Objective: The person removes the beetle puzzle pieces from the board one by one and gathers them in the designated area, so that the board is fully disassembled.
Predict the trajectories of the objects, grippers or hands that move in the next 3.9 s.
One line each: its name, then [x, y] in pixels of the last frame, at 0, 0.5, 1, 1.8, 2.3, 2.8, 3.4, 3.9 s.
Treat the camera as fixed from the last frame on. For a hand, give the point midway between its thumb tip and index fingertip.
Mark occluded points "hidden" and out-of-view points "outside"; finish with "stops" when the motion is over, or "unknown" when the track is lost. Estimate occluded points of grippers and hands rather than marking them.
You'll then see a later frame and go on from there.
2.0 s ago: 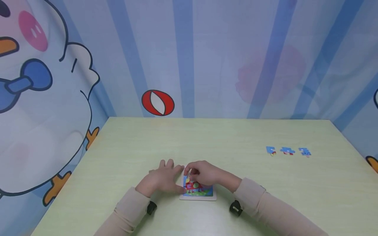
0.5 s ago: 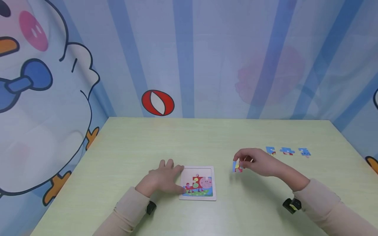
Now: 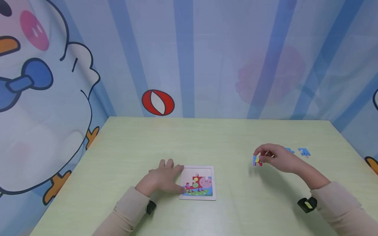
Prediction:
blue, yellow and red puzzle piece: [258, 161] [270, 160] [275, 163] stops
right hand: [251, 155] [262, 153] [267, 156] [266, 157] [267, 158] [262, 151] [237, 152] [216, 157]

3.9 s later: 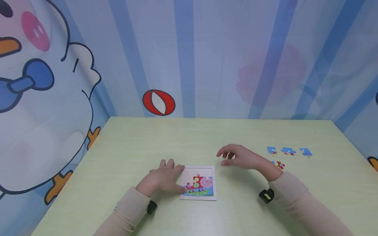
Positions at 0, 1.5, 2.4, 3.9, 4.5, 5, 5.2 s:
red puzzle piece with yellow-green spots: [198, 182] [198, 181] [198, 180] [199, 179] [221, 172] [252, 167] [263, 165]
right hand: [217, 157] [195, 177] [195, 177] [198, 171] [218, 165] [246, 160] [256, 158]

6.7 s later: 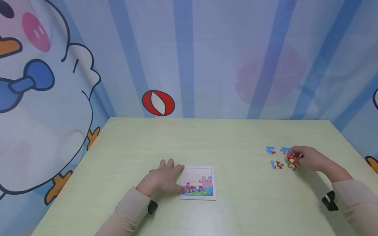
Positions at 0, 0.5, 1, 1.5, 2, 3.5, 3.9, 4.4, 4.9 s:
right hand: [284, 156] [283, 156] [282, 155] [272, 147] [252, 147] [203, 172] [202, 176] stops

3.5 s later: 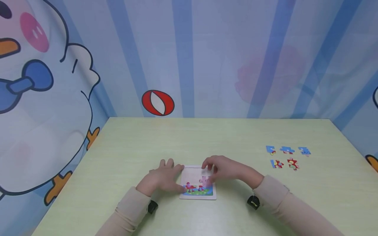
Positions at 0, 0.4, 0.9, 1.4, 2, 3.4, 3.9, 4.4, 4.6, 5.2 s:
pink puzzle piece: [206, 180] [205, 180] [205, 181] [205, 181] [205, 180] [207, 179] [224, 173] [260, 165] [269, 163] [303, 159]
right hand: [203, 171] [202, 176] [203, 177] [203, 177] [203, 177] [205, 175] [220, 170] [253, 161] [262, 158] [291, 152]

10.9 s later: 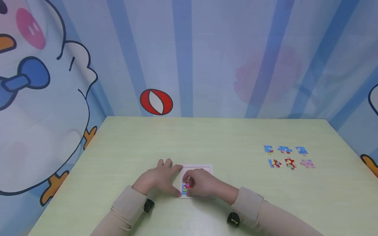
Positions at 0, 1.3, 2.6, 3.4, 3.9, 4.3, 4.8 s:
blue, green and magenta corner puzzle piece: [187, 188] [187, 188] [194, 186] [238, 177] [258, 175] [267, 173] [276, 175]
right hand: [186, 183] [187, 183] [193, 178] [232, 170] [250, 167] [259, 166] [268, 168]

